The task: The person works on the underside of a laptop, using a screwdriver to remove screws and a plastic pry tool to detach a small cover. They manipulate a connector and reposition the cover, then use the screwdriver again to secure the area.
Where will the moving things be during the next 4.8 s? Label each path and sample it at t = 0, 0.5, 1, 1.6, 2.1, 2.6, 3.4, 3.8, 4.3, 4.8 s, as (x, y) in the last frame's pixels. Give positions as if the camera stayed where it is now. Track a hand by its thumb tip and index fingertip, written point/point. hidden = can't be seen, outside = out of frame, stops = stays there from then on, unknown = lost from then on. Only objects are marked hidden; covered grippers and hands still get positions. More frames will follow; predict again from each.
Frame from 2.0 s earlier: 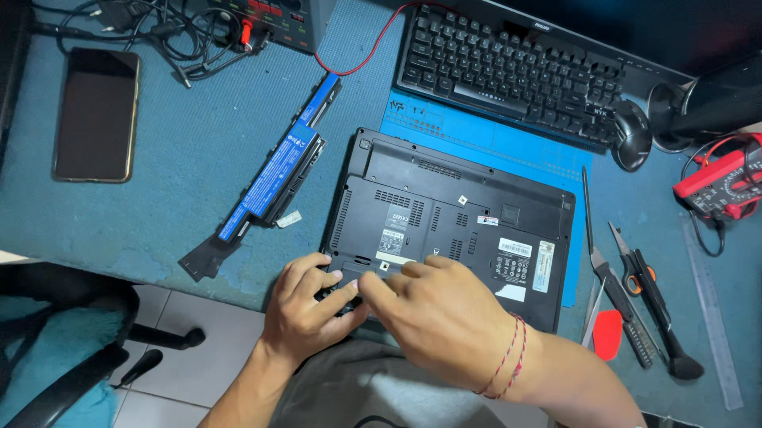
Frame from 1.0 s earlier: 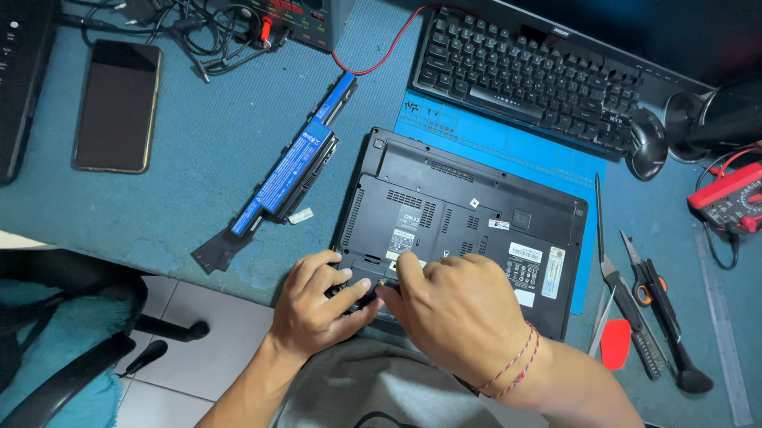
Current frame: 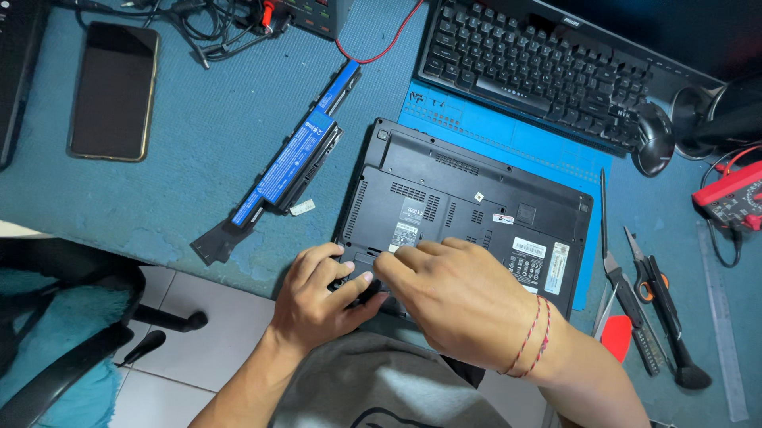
black and red screwdriver with yellow collar: hidden hidden hidden hidden (467, 256) (440, 270) (462, 212) (472, 186) (476, 116) (484, 116)
left hand: (385, 301)/(367, 287) (383, 295)/(366, 288) (383, 299)/(368, 286) (384, 294)/(361, 274) (386, 302)/(382, 282) (387, 300)/(375, 284) (384, 299)/(372, 280) (384, 298)/(385, 287) (366, 295)/(365, 285) (369, 297)/(365, 286)
right hand: (412, 297)/(405, 292) (385, 283)/(410, 278) (390, 289)/(411, 290) (386, 290)/(413, 277) (473, 267)/(473, 255) (438, 281)/(438, 274) (390, 293)/(392, 292) (472, 198)/(473, 190) (483, 125)/(489, 124) (494, 126)/(498, 124)

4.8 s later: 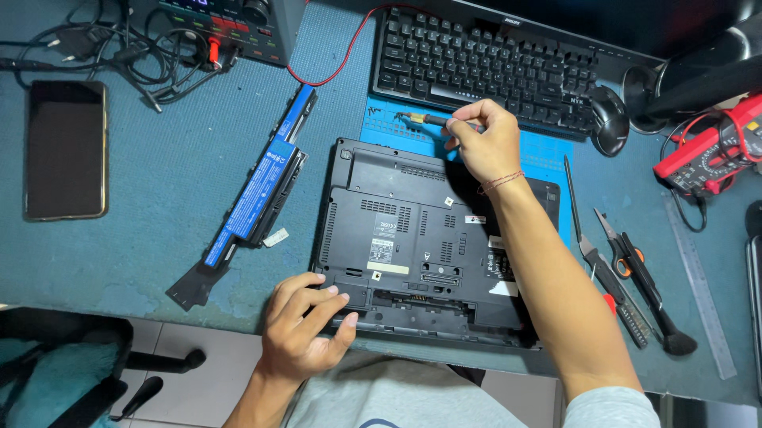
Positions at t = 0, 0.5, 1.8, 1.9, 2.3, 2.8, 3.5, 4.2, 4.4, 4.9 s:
black and red screwdriver with yellow collar: (442, 121) (459, 172) (445, 249) (445, 246) (438, 236) (444, 209) (417, 196) (407, 208) (393, 208) (394, 189)
left hand: (352, 317)/(347, 307) (359, 252)/(342, 215) (386, 248)/(388, 247) (386, 248)/(387, 249) (384, 243)/(387, 248) (388, 241)/(389, 244) (364, 225)/(365, 224) (323, 238)/(319, 231) (321, 236)/(316, 229) (311, 201)/(316, 192)
right hand: (453, 129)/(456, 128) (478, 180)/(475, 174) (461, 254)/(461, 248) (461, 249)/(460, 245) (458, 228)/(462, 250) (461, 197)/(458, 208) (430, 180)/(437, 186) (423, 213)/(439, 187) (412, 216)/(423, 187) (411, 193)/(417, 171)

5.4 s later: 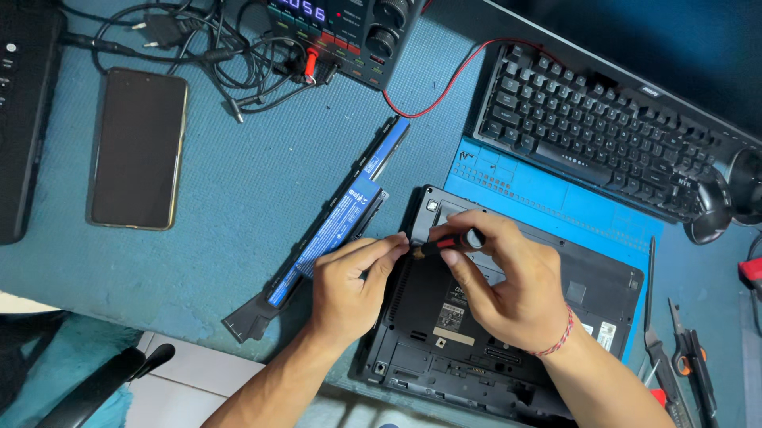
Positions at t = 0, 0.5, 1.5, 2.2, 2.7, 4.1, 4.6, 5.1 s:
black and red screwdriver with yellow collar: (443, 245) (440, 258) (424, 263) (419, 254) hidden hidden hidden hidden
right hand: (451, 257)/(454, 229) (442, 273)/(437, 255) (435, 287)/(440, 276) (423, 277)/(438, 258) (436, 275)/(438, 271) (428, 271)/(437, 293) (427, 285)/(426, 261) (417, 267)/(442, 260)

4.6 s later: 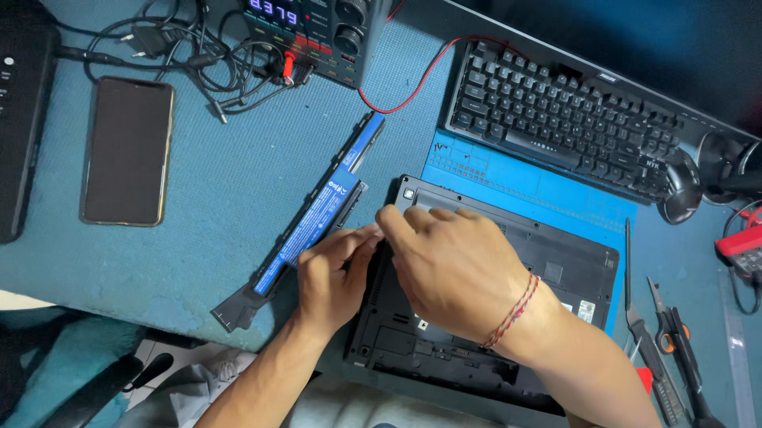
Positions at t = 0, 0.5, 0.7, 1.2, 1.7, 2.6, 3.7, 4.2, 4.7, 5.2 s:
black and red screwdriver with yellow collar: hidden hidden hidden hidden hidden hidden (411, 245) (490, 320) (471, 339) (468, 359)
left hand: (370, 247)/(379, 236) (367, 246)/(378, 235) (370, 246)/(376, 237) (368, 246)/(377, 233) (370, 246)/(375, 232) (368, 249)/(378, 238) (373, 252)/(374, 243) (403, 305)/(405, 307) (404, 336)/(403, 339) (397, 363)/(406, 367)
right hand: (402, 264)/(400, 241) (392, 248)/(416, 241) (410, 251)/(405, 234) (380, 239)/(421, 238) (391, 247)/(418, 238) (389, 252)/(413, 237) (414, 264)/(415, 244) (501, 334)/(505, 323) (480, 349)/(484, 339) (476, 370)/(480, 360)

